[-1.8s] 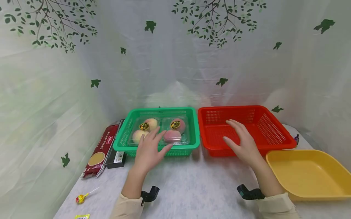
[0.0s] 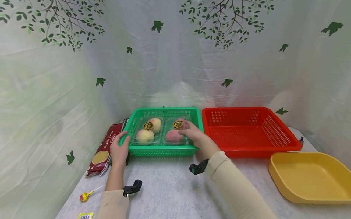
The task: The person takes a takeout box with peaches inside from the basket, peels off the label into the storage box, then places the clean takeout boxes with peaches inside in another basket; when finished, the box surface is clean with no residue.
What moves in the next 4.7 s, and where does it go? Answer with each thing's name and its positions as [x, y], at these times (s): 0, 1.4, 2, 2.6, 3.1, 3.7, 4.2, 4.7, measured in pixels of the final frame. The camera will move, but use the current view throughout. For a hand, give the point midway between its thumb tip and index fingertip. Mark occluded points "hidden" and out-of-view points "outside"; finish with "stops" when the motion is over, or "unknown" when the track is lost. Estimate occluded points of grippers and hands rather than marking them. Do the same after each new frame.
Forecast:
clear plastic box of pink peaches: [177, 131] [176, 130] [178, 124] [189, 126] [206, 135] [215, 156] [215, 182] [216, 183]
round black and gold label: [178, 125] [173, 122] [178, 114] [191, 115] [208, 124] [215, 143] [211, 170] [213, 172]
right hand: [176, 126] [177, 123] [184, 118] [199, 122] [217, 132] [227, 145] [223, 164] [223, 168]

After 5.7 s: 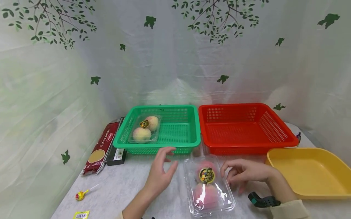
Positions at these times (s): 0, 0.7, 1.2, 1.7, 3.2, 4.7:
clear plastic box of pink peaches: [207, 186] [203, 184] [205, 180] [208, 177] stops
round black and gold label: [207, 176] [203, 176] [208, 171] [209, 169] [208, 170] [260, 148]
left hand: [172, 154] [184, 181] [183, 167] [182, 156] [189, 161] [188, 161]
right hand: [221, 179] [215, 157] [213, 160] [211, 163] [200, 170] [252, 141]

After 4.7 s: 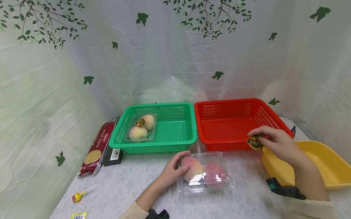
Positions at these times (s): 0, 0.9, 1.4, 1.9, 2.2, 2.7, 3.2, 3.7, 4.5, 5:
clear plastic box of pink peaches: [204, 173] [204, 173] [204, 173] [205, 173] [206, 174] [206, 178] [205, 182] [207, 181] [213, 132] [219, 115]
round black and gold label: [254, 143] [280, 158] [278, 165] stops
left hand: [185, 158] [185, 158] [185, 158] [184, 158] [185, 158] [185, 161] [187, 167] [188, 165] [189, 125] [199, 109]
right hand: [247, 137] [271, 154] [272, 155] [282, 134] [277, 129] [273, 131] [271, 131] stops

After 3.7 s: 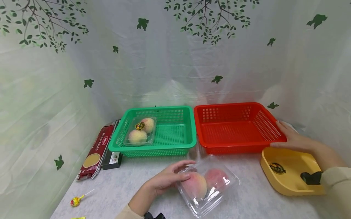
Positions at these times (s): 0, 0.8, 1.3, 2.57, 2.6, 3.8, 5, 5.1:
clear plastic box of pink peaches: [207, 185] [213, 136] [218, 119] [232, 127] [233, 128] [248, 130] stops
left hand: [188, 168] [189, 129] [199, 113] [218, 124] [219, 124] [224, 125] [140, 128] [132, 128]
right hand: [268, 133] [269, 133] [270, 132] [269, 133] [269, 132] [269, 132] [216, 117] [207, 119]

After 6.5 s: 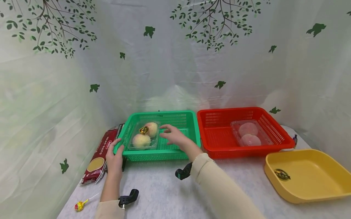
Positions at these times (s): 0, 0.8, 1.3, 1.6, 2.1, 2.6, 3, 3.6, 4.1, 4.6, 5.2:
clear plastic box of yellow peaches: [145, 135] [146, 135] [146, 135] [150, 134] [158, 134] [158, 133] [161, 124] [176, 129] [193, 148] [206, 175] [214, 185]
round black and gold label: [144, 130] [145, 130] [144, 130] [147, 129] [154, 129] [154, 127] [160, 116] [178, 120] [196, 138] [207, 166] [214, 178]
right hand: [154, 131] [147, 136] [149, 137] [152, 133] [158, 129] [160, 127] [167, 119] [188, 122] [207, 138] [218, 160] [222, 169]

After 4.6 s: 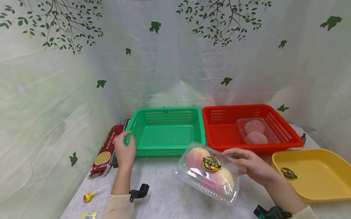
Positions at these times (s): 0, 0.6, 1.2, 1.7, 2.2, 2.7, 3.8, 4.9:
clear plastic box of yellow peaches: [210, 172] [218, 183] [219, 185] [208, 186] [201, 185] [201, 184] [212, 181] [212, 178]
round black and gold label: [212, 164] [218, 175] [221, 178] [207, 180] [202, 178] [202, 178] [209, 174] [210, 171]
left hand: [127, 134] [126, 136] [125, 137] [124, 135] [150, 139] [179, 176] [190, 160] [193, 163]
right hand: [222, 157] [226, 167] [232, 175] [224, 191] [222, 172] [210, 159] [211, 163] [204, 166]

